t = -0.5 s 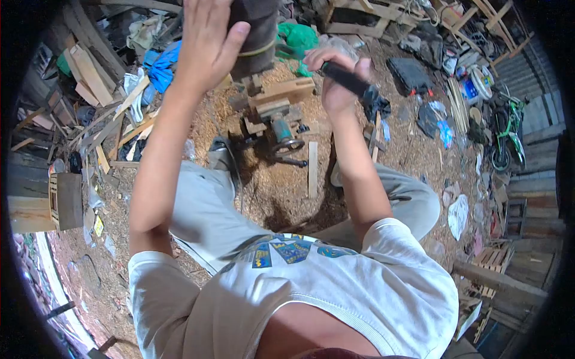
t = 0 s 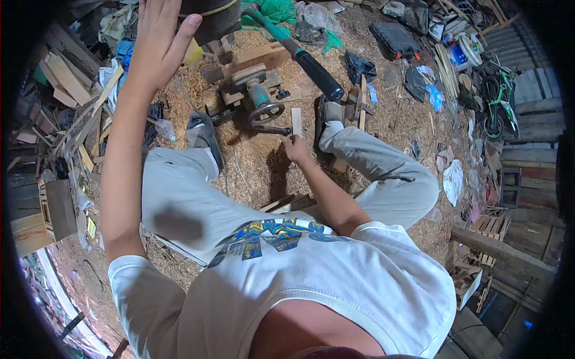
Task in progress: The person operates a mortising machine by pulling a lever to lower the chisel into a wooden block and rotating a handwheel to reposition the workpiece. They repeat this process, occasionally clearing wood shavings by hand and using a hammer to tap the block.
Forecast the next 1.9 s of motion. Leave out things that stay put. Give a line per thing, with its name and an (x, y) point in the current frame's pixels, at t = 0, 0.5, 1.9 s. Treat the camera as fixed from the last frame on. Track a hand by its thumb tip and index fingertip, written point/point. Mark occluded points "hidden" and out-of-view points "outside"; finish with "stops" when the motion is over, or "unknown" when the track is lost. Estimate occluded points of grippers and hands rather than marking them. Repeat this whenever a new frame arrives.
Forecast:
left hand: (202, 12)/outside (195, 39)/outside (319, 116)/(322, 115)
right hand: (286, 139)/(292, 137) (289, 153)/(298, 147) (353, 159)/(359, 157)

